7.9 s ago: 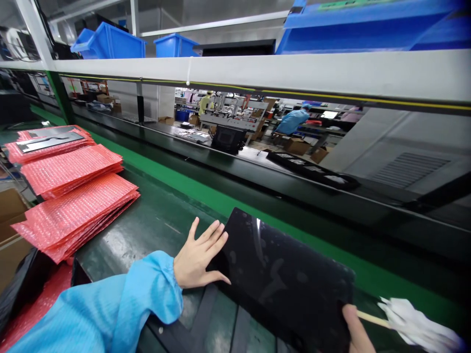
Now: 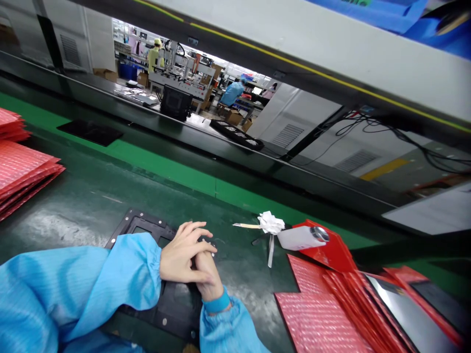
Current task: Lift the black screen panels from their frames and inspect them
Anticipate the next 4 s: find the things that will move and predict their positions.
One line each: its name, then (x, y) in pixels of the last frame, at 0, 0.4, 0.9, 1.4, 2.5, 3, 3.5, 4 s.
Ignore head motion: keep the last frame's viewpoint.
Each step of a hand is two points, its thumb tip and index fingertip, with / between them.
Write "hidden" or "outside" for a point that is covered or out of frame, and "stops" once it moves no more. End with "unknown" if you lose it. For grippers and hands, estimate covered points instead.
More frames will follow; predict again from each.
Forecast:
left hand: (211, 285)/(216, 252) (194, 220)/(200, 209) (144, 209)/(145, 197) (144, 209)/(147, 197) (147, 217)/(149, 202) (167, 231)/(174, 214) (190, 265)/(186, 262) (186, 263)/(184, 261)
right hand: (185, 244)/(183, 241) (184, 241)/(182, 235) (175, 246)/(172, 226) (176, 245)/(178, 220) (192, 261)/(192, 237) (182, 267)/(178, 248) (165, 272)/(160, 269) (155, 278)/(163, 270)

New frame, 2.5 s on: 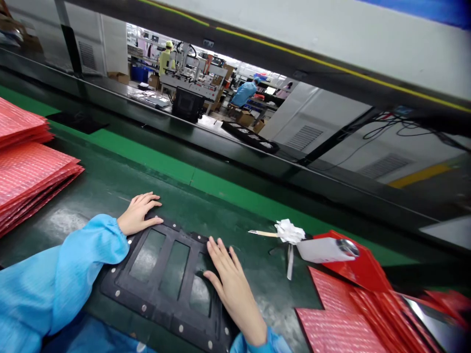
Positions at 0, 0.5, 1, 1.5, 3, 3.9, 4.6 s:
left hand: (161, 220)/(162, 204) (184, 236)/(190, 219) (208, 273)/(203, 270) (204, 270)/(201, 268) (190, 242)/(196, 232) (189, 242)/(192, 223) (197, 293)/(197, 279)
right hand: (207, 267)/(207, 242) (197, 274)/(193, 253) (181, 278)/(176, 274) (170, 282)/(178, 275) (288, 208)/(288, 208) (246, 220)/(256, 210) (173, 263)/(168, 248)

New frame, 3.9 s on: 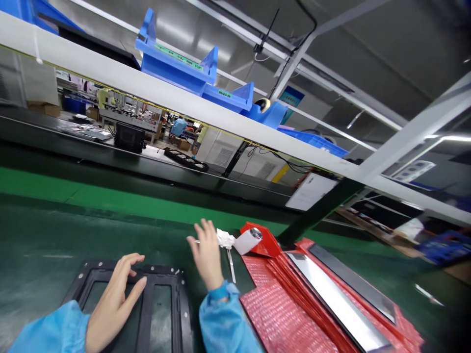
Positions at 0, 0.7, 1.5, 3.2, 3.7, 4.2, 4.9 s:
small red plastic bin: (265, 241) (265, 241) (265, 241) (284, 212) (143, 248) (145, 250) (149, 259)
left hand: (140, 277)/(141, 256) (155, 334)/(153, 317) (156, 339)/(155, 324) (136, 273)/(148, 258) (126, 251)/(125, 232) (125, 253)/(125, 236) (122, 253)/(128, 238)
right hand: (190, 236)/(195, 225) (125, 313)/(117, 296) (124, 321)/(119, 301) (281, 225)/(278, 233) (162, 267)/(157, 260) (211, 250)/(210, 254) (218, 259)/(219, 260)

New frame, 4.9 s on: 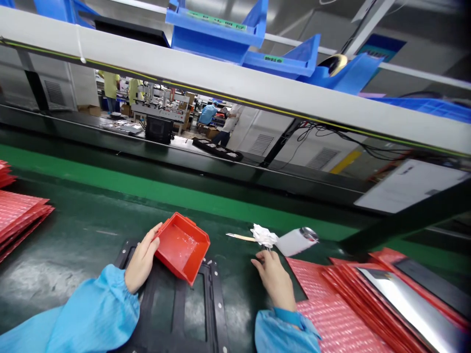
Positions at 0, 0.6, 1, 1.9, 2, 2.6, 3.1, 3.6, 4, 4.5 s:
small red plastic bin: (181, 247) (181, 247) (186, 259) (203, 271) (204, 273) (205, 274) stops
small dark scraper blade: (257, 252) (257, 252) (265, 257) hidden hidden (206, 282) (208, 281) (210, 279) (214, 269) (211, 279)
left hand: (157, 238)/(161, 225) (164, 237)/(166, 229) (169, 228)/(173, 234) (215, 240)/(213, 249) stops
right hand: (256, 258)/(258, 259) (261, 262)/(260, 259) (266, 259)/(262, 258) (216, 287)/(208, 275) (217, 282)/(210, 273) (214, 289)/(207, 287) (216, 287)/(211, 290) stops

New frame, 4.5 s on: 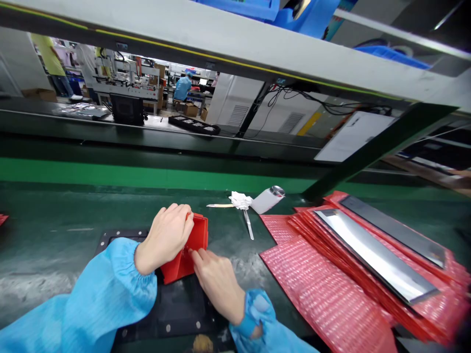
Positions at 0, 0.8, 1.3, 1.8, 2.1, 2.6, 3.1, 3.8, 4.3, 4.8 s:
right hand: (199, 255)/(196, 256) (201, 256)/(193, 248) (199, 252)/(193, 246) (198, 257)/(191, 250) (198, 258)/(191, 253) (198, 251)/(192, 252) (195, 254)/(186, 249) (194, 257)/(186, 250) (194, 255)/(185, 248) (194, 255)/(184, 247)

